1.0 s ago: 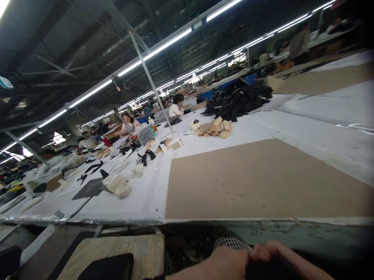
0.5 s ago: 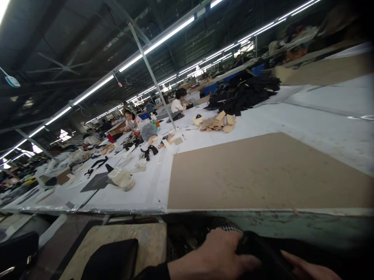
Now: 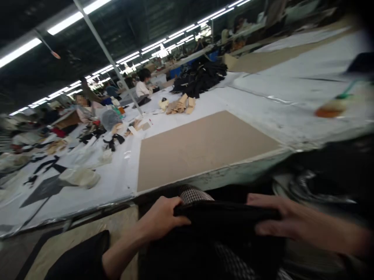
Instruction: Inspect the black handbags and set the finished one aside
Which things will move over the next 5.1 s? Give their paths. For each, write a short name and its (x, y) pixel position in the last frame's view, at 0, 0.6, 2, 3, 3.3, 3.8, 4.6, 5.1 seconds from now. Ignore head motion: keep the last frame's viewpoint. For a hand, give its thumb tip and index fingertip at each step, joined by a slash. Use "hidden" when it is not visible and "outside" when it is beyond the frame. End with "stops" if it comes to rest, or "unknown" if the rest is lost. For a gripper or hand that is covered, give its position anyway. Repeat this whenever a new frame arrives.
black handbag: (213, 237) (219, 241) (223, 252) (215, 253) (215, 253) (214, 252) (218, 252) (226, 250)
left hand: (192, 223)/(188, 217) (197, 225)/(189, 224) (213, 241)/(215, 225) (197, 221)/(196, 223) (198, 222)/(197, 227) (196, 220)/(196, 225) (198, 218)/(192, 227) (203, 215)/(193, 224)
right hand: (257, 230)/(253, 227) (261, 229)/(238, 221) (227, 222)/(213, 210) (212, 216)/(206, 205) (214, 218)/(211, 209) (208, 215)/(211, 213) (209, 214)/(214, 214) (216, 210)/(222, 211)

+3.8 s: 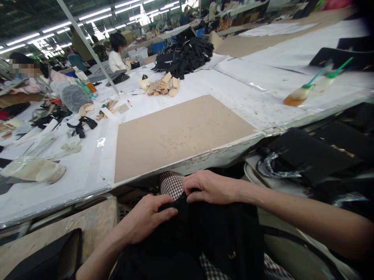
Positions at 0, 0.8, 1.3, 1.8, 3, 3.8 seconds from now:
black handbag: (196, 240) (199, 239) (207, 235) (209, 235) (212, 229) (213, 244)
left hand: (178, 210)/(177, 214) (179, 207)/(173, 216) (185, 202)/(174, 214) (196, 208)/(187, 202) (201, 205)/(208, 203) (201, 218)/(208, 218)
right hand: (190, 202)/(193, 200) (191, 201)/(196, 200) (198, 196)/(204, 196) (202, 196)/(204, 185) (240, 210)/(223, 204) (237, 212)/(230, 218)

